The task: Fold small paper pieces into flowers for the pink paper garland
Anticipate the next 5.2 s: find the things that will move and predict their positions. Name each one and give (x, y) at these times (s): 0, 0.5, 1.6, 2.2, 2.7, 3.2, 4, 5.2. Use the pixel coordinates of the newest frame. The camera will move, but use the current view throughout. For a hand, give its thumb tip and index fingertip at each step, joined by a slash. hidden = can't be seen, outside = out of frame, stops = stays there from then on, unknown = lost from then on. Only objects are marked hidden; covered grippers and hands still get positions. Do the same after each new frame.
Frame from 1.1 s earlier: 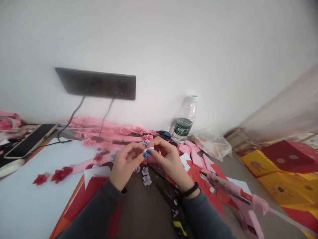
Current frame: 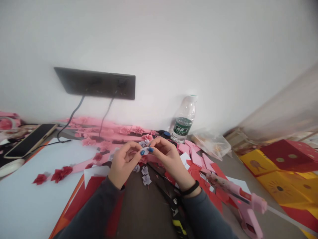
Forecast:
left hand: (146, 152)/(142, 151) (143, 152)/(142, 151) (144, 150)/(144, 151) (141, 150)/(139, 147) (140, 151)/(143, 146) (139, 152)/(144, 150) (139, 151)/(143, 148) (142, 150)/(137, 145)

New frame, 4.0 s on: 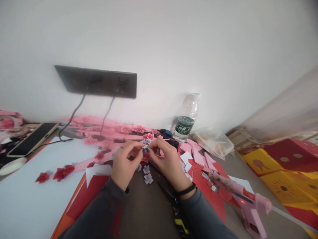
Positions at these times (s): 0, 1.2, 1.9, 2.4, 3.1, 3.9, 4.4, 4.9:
left hand: (140, 150)/(144, 147) (144, 149)/(138, 144) (142, 149)/(141, 145) stops

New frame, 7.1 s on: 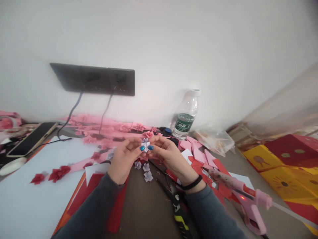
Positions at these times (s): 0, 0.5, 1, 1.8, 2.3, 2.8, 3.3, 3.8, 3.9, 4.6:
left hand: (146, 146)/(142, 141) (143, 146)/(140, 141) (147, 146)/(143, 144) (146, 146)/(141, 144) (146, 147)/(143, 146) (146, 147)/(144, 142) (147, 148)/(149, 142) (145, 146)/(148, 140) (146, 146)/(149, 141) (144, 146)/(149, 145)
right hand: (149, 146)/(149, 143) (146, 146)/(150, 141) (148, 147)/(148, 147) (149, 148)/(149, 148) (149, 147)/(151, 146) (149, 145)/(148, 147) (148, 144)/(148, 147) (150, 146)/(149, 149) (150, 146)/(148, 151) (148, 148)/(146, 154)

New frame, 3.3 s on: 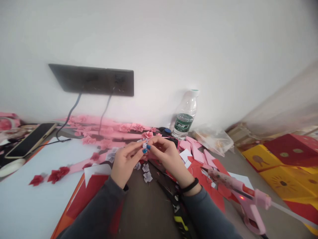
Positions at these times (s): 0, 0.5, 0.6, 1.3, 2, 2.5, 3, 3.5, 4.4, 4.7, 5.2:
left hand: (146, 149)/(148, 142) (144, 146)/(147, 141) (145, 147)/(148, 141) (144, 147)/(148, 146) (145, 147)/(146, 141) (143, 145)/(145, 149) (138, 143)/(143, 143) (144, 147)/(144, 141) (144, 146)/(144, 142) (145, 147)/(147, 142) (145, 149)/(144, 144)
right hand: (147, 145)/(148, 148) (149, 146)/(148, 150) (149, 147)/(147, 152) (148, 148)/(145, 155) (149, 148)/(148, 153) (145, 151)/(142, 157) (149, 145)/(147, 149) (148, 145)/(148, 148) (152, 140)/(153, 144) (149, 144)/(150, 144) (147, 145)/(148, 147)

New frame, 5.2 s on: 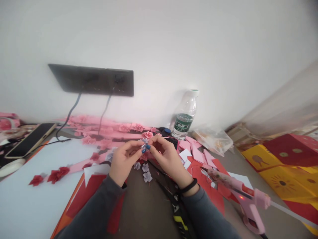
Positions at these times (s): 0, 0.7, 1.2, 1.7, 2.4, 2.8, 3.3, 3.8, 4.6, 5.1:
right hand: (147, 145)/(148, 147) (149, 144)/(154, 145) (147, 144)/(150, 148) (148, 144)/(153, 147) (147, 145)/(149, 146) (149, 145)/(149, 148) (149, 143)/(152, 149) (150, 142)/(154, 144) (145, 146)/(148, 147) (146, 145)/(147, 148)

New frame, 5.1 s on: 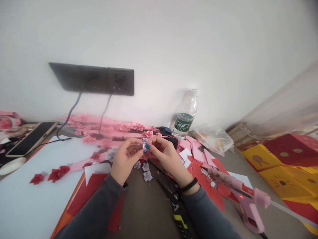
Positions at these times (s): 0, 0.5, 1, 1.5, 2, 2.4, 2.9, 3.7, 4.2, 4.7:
small lilac paper flower: (145, 146) (145, 146) (146, 147) (154, 159) (158, 174) (154, 169) stops
red square paper sheet: (94, 184) (94, 184) (94, 184) (94, 184) (94, 184) (94, 184) (94, 184) (94, 184) (102, 218) (102, 206)
left hand: (145, 149)/(142, 145) (146, 147)/(144, 144) (147, 150)/(148, 141) (153, 162)/(156, 155) (157, 176)/(159, 172) (151, 160)/(160, 156) (134, 151)/(136, 143) (150, 156)/(153, 151) (93, 186)/(88, 191) (91, 179)/(97, 178)
right hand: (146, 144)/(147, 147) (148, 144)/(148, 149) (165, 132)/(164, 137) (171, 130)/(169, 134) (170, 130)/(169, 135) (170, 130)/(169, 134) (168, 130)/(166, 136) (156, 137)/(155, 147) (154, 139)/(152, 149) (150, 148)/(151, 155)

